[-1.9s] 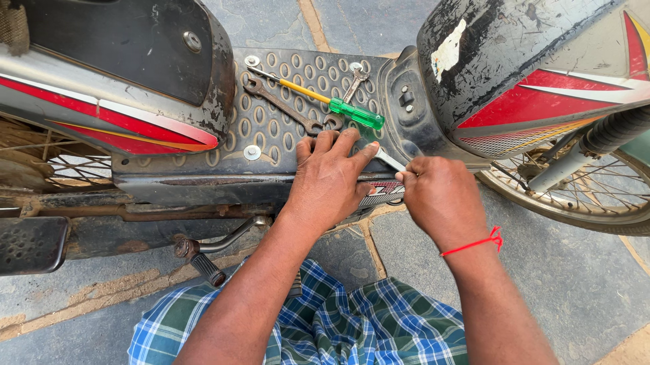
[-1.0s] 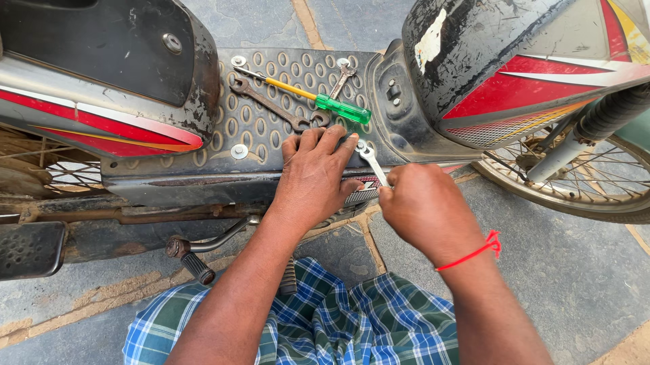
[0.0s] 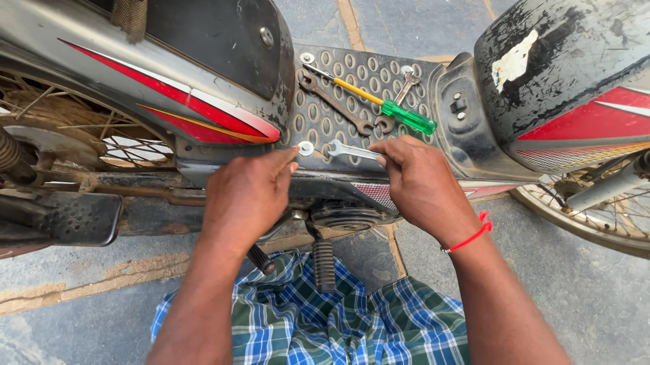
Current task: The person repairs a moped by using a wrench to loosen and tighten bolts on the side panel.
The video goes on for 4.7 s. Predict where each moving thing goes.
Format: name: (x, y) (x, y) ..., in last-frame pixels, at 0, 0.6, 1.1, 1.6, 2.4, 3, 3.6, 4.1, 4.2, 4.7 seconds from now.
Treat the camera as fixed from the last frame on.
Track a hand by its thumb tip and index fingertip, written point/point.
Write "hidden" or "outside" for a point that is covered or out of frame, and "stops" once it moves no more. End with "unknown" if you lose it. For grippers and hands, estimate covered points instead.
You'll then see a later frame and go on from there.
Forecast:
small silver open-end wrench: (359, 152) (337, 141) (331, 141) (327, 145) (309, 169) (340, 162) (340, 144) (331, 145) (331, 147) (329, 163)
left hand: (293, 167)/(294, 152) (300, 170)/(296, 150) (298, 164)/(294, 147) (294, 170)/(301, 126) (290, 166)/(289, 113) (291, 166)/(294, 122) (292, 170)/(299, 120) stops
right hand: (387, 161)/(373, 149) (357, 150)/(349, 137) (351, 146)/(340, 132) (359, 156)/(332, 138) (318, 207)/(324, 168) (365, 182)/(354, 161) (376, 151)/(353, 138) (366, 152)/(339, 138) (364, 154)/(339, 140) (347, 190)/(339, 166)

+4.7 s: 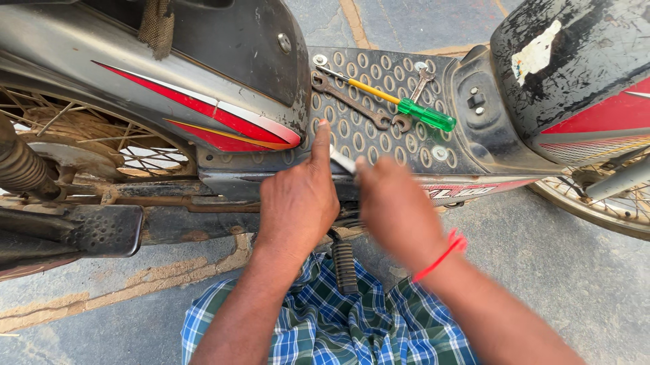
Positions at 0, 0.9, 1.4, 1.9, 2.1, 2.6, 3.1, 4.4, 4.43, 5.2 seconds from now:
small silver open-end wrench: (347, 164) (352, 176) (364, 154) (354, 145) (353, 149) (351, 152) (331, 175) (355, 147) (355, 147) (348, 159)
left hand: (322, 177)/(316, 118) (311, 167)/(313, 118) (308, 168)/(312, 122) (311, 165)/(318, 128) (313, 170)/(320, 127) (321, 174)/(321, 125) (315, 167)/(318, 119) stops
right hand: (367, 191)/(357, 167) (368, 199)/(367, 183) (390, 161)/(385, 154) (384, 147)/(375, 140) (382, 156)/(370, 146) (369, 164)/(368, 152) (331, 210)/(338, 191) (385, 153)/(375, 144) (385, 153)/(375, 145) (367, 175)/(365, 161)

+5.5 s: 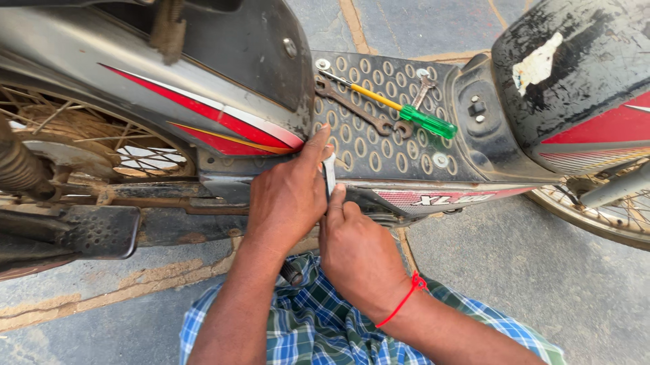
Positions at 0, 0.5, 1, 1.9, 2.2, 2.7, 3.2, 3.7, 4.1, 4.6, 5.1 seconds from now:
small silver open-end wrench: (330, 177) (347, 180) (447, 174) (479, 163) (476, 163) (474, 162) (472, 161) (471, 161) (469, 159) (465, 158) (461, 164)
left hand: (317, 172)/(321, 127) (311, 167)/(320, 129) (358, 183)/(363, 156) (422, 166)/(440, 151) (425, 167)/(442, 151) (427, 169)/(445, 148) (430, 169)/(445, 150) (438, 175)/(447, 149) (436, 177)/(440, 148) (440, 207)/(445, 148) (438, 205)/(448, 150)
right hand: (323, 222)/(340, 185) (364, 215)/(365, 187) (471, 192)/(468, 179) (502, 176)/(497, 161) (505, 173)/(496, 159) (498, 171)/(490, 159) (499, 175)/(487, 160) (500, 176)/(485, 162) (495, 172)/(482, 161) (473, 164)/(487, 164) (465, 171)/(480, 176)

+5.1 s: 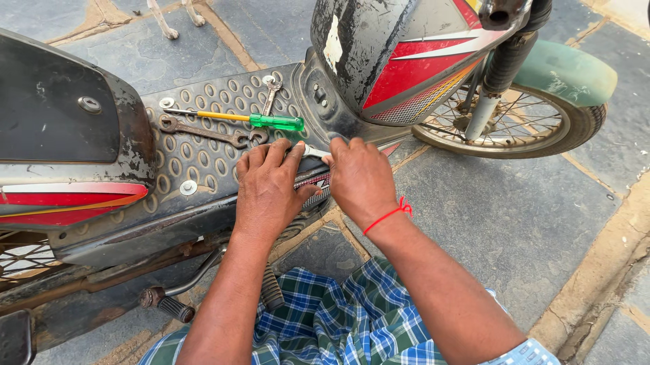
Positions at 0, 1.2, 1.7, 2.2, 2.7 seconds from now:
small silver open-end wrench: (319, 153) (314, 173) (329, 157) (328, 151) (324, 151)
left hand: (316, 195)/(300, 145) (313, 198)/(291, 143) (316, 198)/(292, 146) (317, 197)/(292, 146) (310, 183)/(281, 130)
right hand: (324, 158)/(339, 157) (315, 196)/(331, 191) (345, 164)/(346, 159) (346, 155)/(344, 150) (342, 154)/(338, 148)

